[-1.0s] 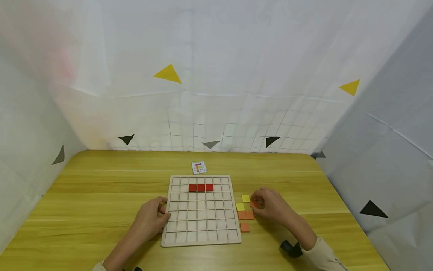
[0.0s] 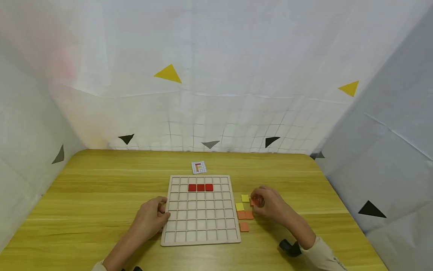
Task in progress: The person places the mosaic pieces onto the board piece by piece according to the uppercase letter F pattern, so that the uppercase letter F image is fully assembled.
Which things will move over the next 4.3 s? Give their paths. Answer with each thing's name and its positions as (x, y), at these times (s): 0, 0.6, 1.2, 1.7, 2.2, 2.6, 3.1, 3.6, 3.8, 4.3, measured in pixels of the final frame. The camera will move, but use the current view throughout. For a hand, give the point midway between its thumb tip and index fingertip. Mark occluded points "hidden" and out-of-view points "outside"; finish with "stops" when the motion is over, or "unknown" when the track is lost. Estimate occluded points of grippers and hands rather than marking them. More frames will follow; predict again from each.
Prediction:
orange square tile: (255, 202) (251, 201) (244, 199) (239, 198) (233, 197) (229, 197) (223, 196) (218, 196) (216, 196) (211, 196)
right hand: (257, 204) (251, 202) (246, 201) (241, 200) (235, 200) (231, 200) (226, 198) (221, 198) (219, 198) (214, 199)

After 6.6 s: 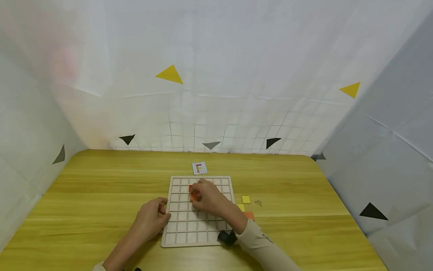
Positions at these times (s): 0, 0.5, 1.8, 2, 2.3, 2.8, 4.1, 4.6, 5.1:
right hand: (196, 197) (195, 197) (212, 195) (217, 195) (225, 197) (234, 200) (251, 210) (252, 216) (253, 217)

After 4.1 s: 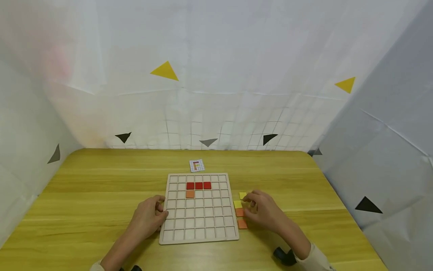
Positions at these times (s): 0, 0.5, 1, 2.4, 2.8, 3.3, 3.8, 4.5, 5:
orange square tile: (246, 212) (247, 213) (247, 213) (240, 208) (237, 207) (232, 206) (226, 206) (218, 205) (212, 204)
right hand: (249, 207) (249, 213) (250, 213) (243, 208) (240, 208) (233, 206) (226, 207) (219, 206) (214, 207)

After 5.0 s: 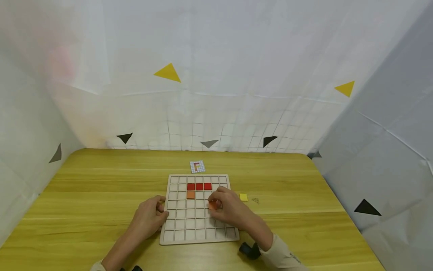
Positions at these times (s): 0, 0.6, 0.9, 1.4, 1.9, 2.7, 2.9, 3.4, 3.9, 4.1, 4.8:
orange square tile: (212, 205) (208, 203) (204, 202) (199, 202) (195, 202) (191, 203) stops
right hand: (214, 208) (210, 204) (206, 203) (202, 203) (196, 203) (192, 204) (192, 204) (195, 205) (206, 202) (213, 201) (227, 201)

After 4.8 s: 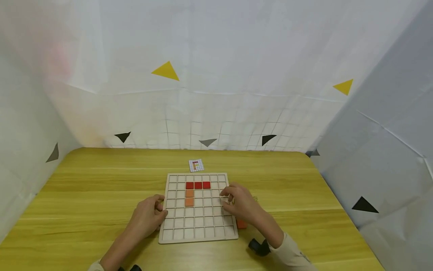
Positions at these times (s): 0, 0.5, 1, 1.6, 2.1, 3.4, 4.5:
right hand: (226, 200) (235, 204) (242, 208) (249, 209) (248, 212) (250, 209) (238, 208)

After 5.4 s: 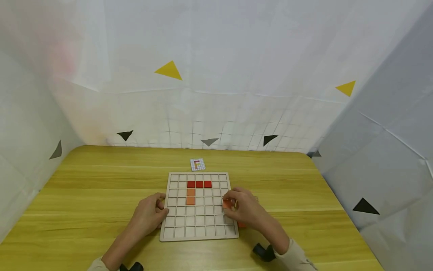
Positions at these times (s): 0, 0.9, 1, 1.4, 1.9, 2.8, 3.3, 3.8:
orange square tile: (227, 204) (213, 204) (212, 204) (209, 205) (203, 206) (193, 208) stops
right hand: (228, 206) (215, 207) (214, 207) (210, 208) (205, 209) (195, 210) stops

